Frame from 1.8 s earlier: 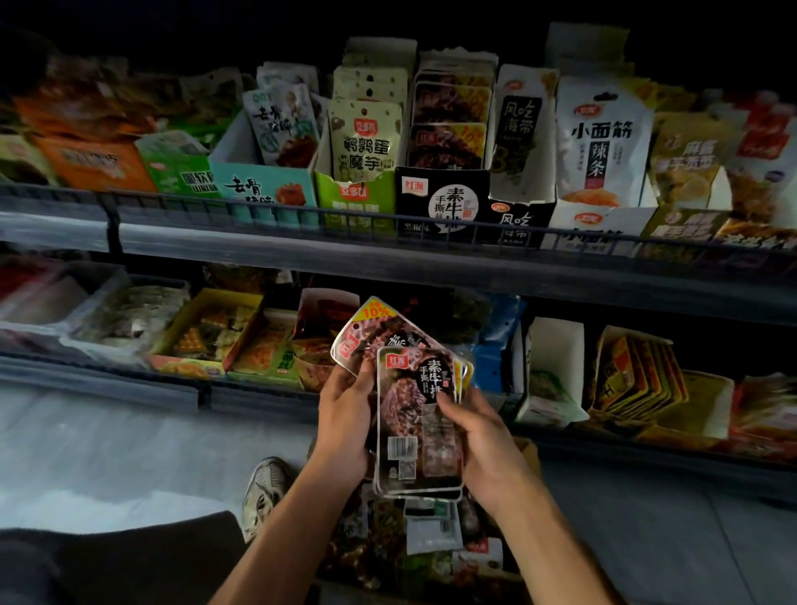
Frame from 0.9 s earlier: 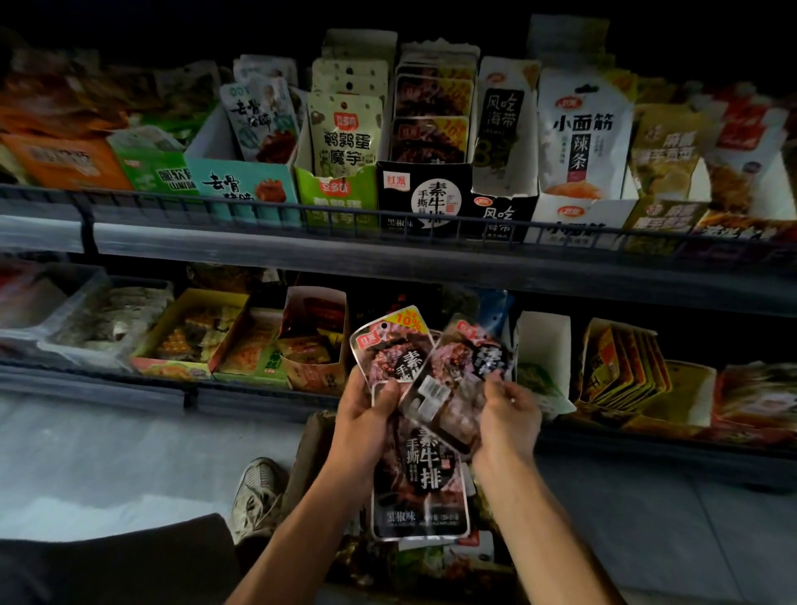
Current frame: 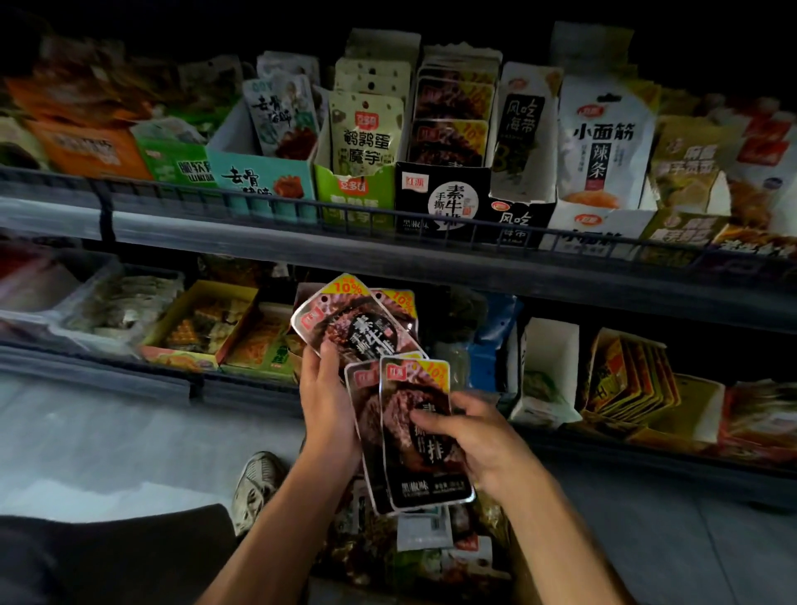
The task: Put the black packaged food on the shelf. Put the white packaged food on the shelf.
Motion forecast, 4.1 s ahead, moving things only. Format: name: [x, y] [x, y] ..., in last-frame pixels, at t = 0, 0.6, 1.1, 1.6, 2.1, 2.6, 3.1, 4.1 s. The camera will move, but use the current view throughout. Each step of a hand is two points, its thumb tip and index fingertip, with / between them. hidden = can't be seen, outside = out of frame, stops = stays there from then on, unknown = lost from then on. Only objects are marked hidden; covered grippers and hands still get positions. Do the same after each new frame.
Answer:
stack of black vegetarian steak packets: [396, 399] [433, 379] [502, 18] [451, 92] [453, 116] [453, 91] [455, 103] hidden
left hand: [329, 339]/[334, 327] [399, 341]/[423, 336] [477, 43]/[457, 29] [430, 82]/[416, 32] [433, 192]/[439, 178] [421, 205]/[438, 171] [419, 207]/[436, 175] unknown
right hand: [407, 418]/[420, 401] [438, 372]/[456, 336] [479, 74]/[516, 19] [461, 130]/[477, 91] [441, 166]/[440, 187] [438, 142]/[430, 150] [451, 162]/[446, 183] [464, 529]/[461, 524]

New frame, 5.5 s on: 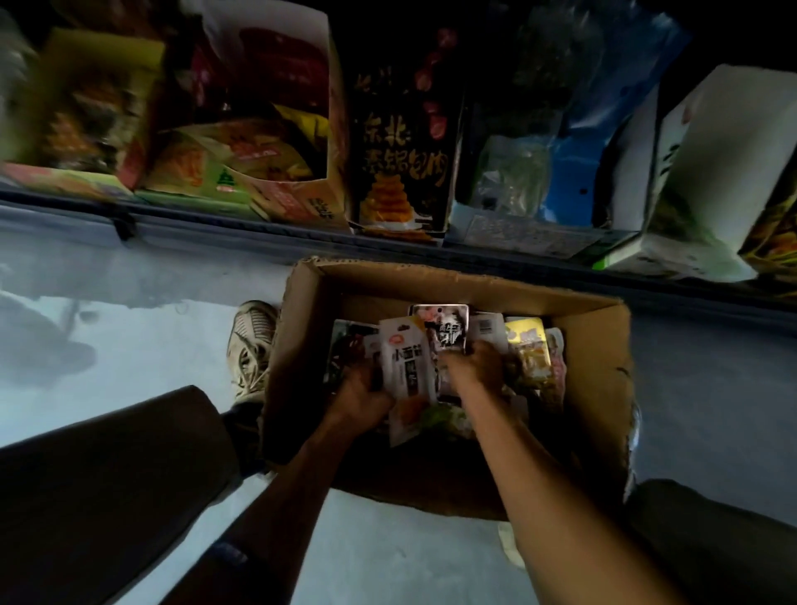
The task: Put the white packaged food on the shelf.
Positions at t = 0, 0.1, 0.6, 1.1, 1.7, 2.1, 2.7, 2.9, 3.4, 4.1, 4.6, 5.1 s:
pair of black vegetarian steak packets: [442, 332] [432, 334] [374, 367] [382, 370] [377, 359] [547, 382] hidden hidden hidden hidden hidden hidden
white spicy gluten strip packet: [406, 374] [404, 369] [357, 346] [362, 347] [351, 335] [412, 317] outside hidden hidden hidden hidden hidden
white kelp packet with black label: [488, 332] [488, 332] [457, 335] [450, 383] stops
left hand: [403, 395]/[400, 360] [413, 388]/[412, 353] [367, 368]/[359, 358] [379, 366]/[365, 343] [369, 358]/[363, 338] [482, 314]/[488, 288] unknown
right hand: [436, 349]/[452, 351] [429, 356]/[432, 356] [435, 358]/[432, 329] [467, 353]/[461, 306] [480, 318]/[478, 312] [537, 283]/[557, 137] unknown

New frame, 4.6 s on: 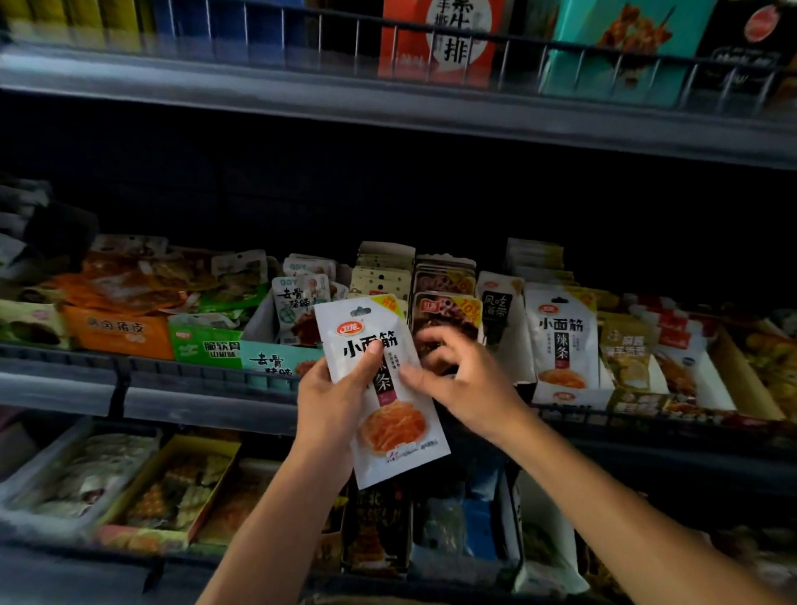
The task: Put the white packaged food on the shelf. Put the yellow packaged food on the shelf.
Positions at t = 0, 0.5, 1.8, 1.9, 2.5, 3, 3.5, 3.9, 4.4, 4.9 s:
white spicy gluten strip packet: [381, 389] [626, 274] [570, 337] stops
white and teal pork trotter packet: hidden [432, 368] [366, 320] [341, 277] [305, 306] stops
left hand: [386, 347]/[387, 352] [445, 369]/[437, 348] [343, 336]/[333, 338] [313, 354]/[295, 330] [296, 376]/[283, 326] [294, 379]/[282, 329] [297, 401]/[286, 346] outside outside outside
right hand: [401, 364]/[409, 352] [640, 298]/[646, 295] [377, 310]/[377, 290] [354, 282]/[359, 263] [319, 301]/[306, 257] [308, 304]/[312, 258] [346, 374]/[360, 343] outside outside outside

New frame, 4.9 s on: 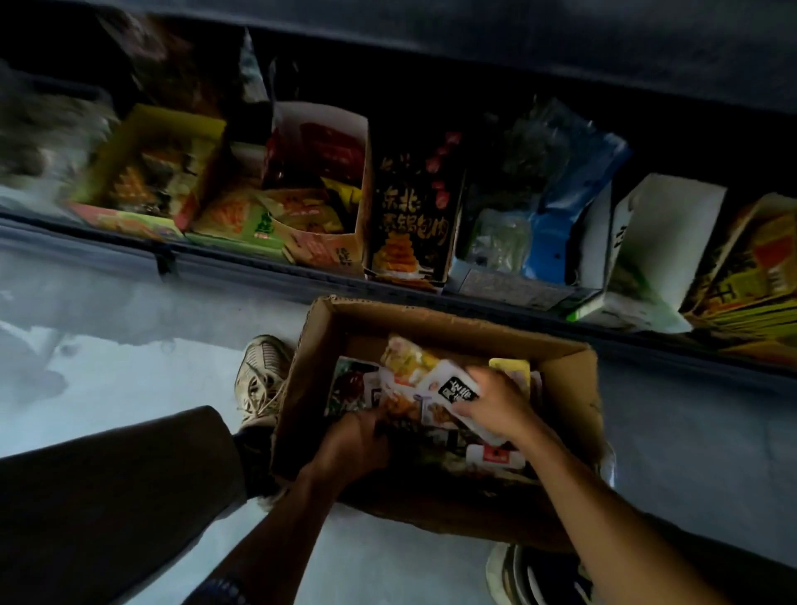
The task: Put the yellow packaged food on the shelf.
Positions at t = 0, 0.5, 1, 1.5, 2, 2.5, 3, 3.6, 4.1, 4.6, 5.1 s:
white kelp packet with black label: [463, 399] [594, 351] [704, 376] hidden hidden outside outside outside hidden hidden hidden
yellow konjac snack packet: [408, 359] [521, 209] [598, 81] hidden hidden hidden hidden hidden hidden hidden hidden
gold fish snack packet: [507, 379] [504, 371] [468, 341] [506, 218] [559, 44] outside outside outside [545, 68] [643, 77] [609, 78]
red and white fish snack packet: [401, 402] [483, 339] [465, 195] hidden hidden hidden hidden hidden outside outside outside
left hand: [397, 439]/[402, 423] [475, 318]/[531, 317] [604, 257]/[549, 171] unknown
right hand: [446, 405]/[451, 385] [558, 343]/[559, 301] [741, 297]/[715, 231] unknown

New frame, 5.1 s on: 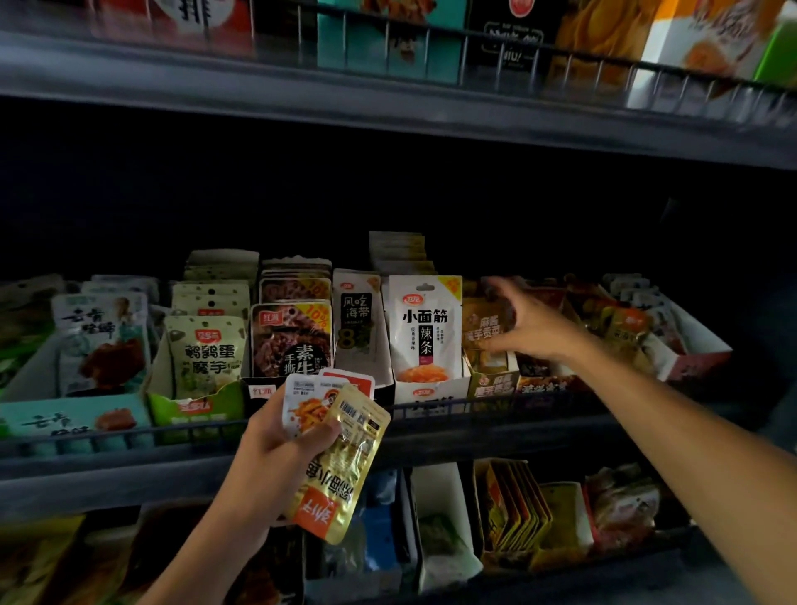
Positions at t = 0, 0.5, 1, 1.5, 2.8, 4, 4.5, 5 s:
gold fish snack packet: [339, 464] [323, 457] [321, 466] [330, 487] [323, 484] [327, 456] [399, 449] [366, 497]
red and white fish snack packet: [311, 407] [298, 402] [298, 411] [305, 427] [296, 427] [297, 403] [329, 473] [316, 462]
red and white fish snack packet: [350, 382] [338, 378] [336, 384] [343, 400] [334, 399] [334, 376] [348, 411] [320, 405]
left hand: [336, 424]/[337, 398] [323, 420]/[326, 394] [321, 425]/[326, 397] [329, 441]/[337, 406] [320, 437]/[333, 404] [327, 415]/[324, 397] [338, 454]/[337, 425] [336, 449]/[346, 429]
right hand: [484, 354]/[485, 284] [474, 363]/[476, 317] [479, 355]/[471, 298] [473, 365]/[490, 378] [486, 332]/[475, 335] [488, 261]/[481, 262] [393, 432]/[400, 417] [391, 453]/[369, 447]

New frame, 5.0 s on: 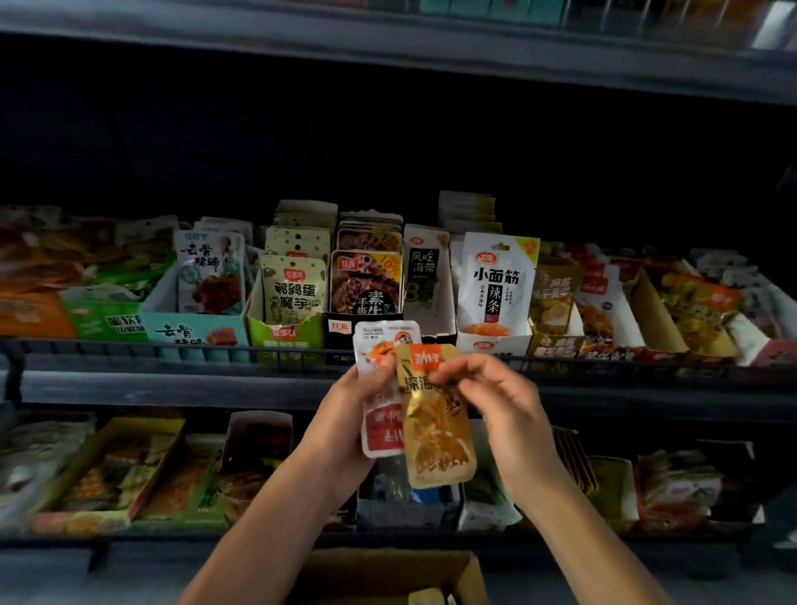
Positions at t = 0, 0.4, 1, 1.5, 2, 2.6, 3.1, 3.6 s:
gold fish snack packet: [435, 414] [442, 409] [589, 354] [791, 299] [739, 310] [750, 316] stops
red and white fish snack packet: [387, 387] [391, 383] [516, 350] [569, 341] [576, 339] [547, 341] [541, 410] [603, 396]
red and white fish snack packet: [392, 339] [371, 331] [487, 313] [516, 307] [540, 302] [483, 354] [501, 347] [553, 393]
left hand: [407, 376]/[414, 364] [417, 382]/[409, 356] [546, 348]/[536, 327] [587, 332]/[567, 309] [595, 333]/[571, 316] [503, 345]/[498, 331] [474, 361]/[496, 356] [580, 397]/[570, 367]
right hand: [455, 386]/[437, 377] [446, 386]/[448, 373] [602, 337]/[598, 330] outside/[792, 309] [722, 301]/[725, 302] [548, 349]/[550, 325] [556, 401]/[545, 363] [618, 359]/[668, 285]

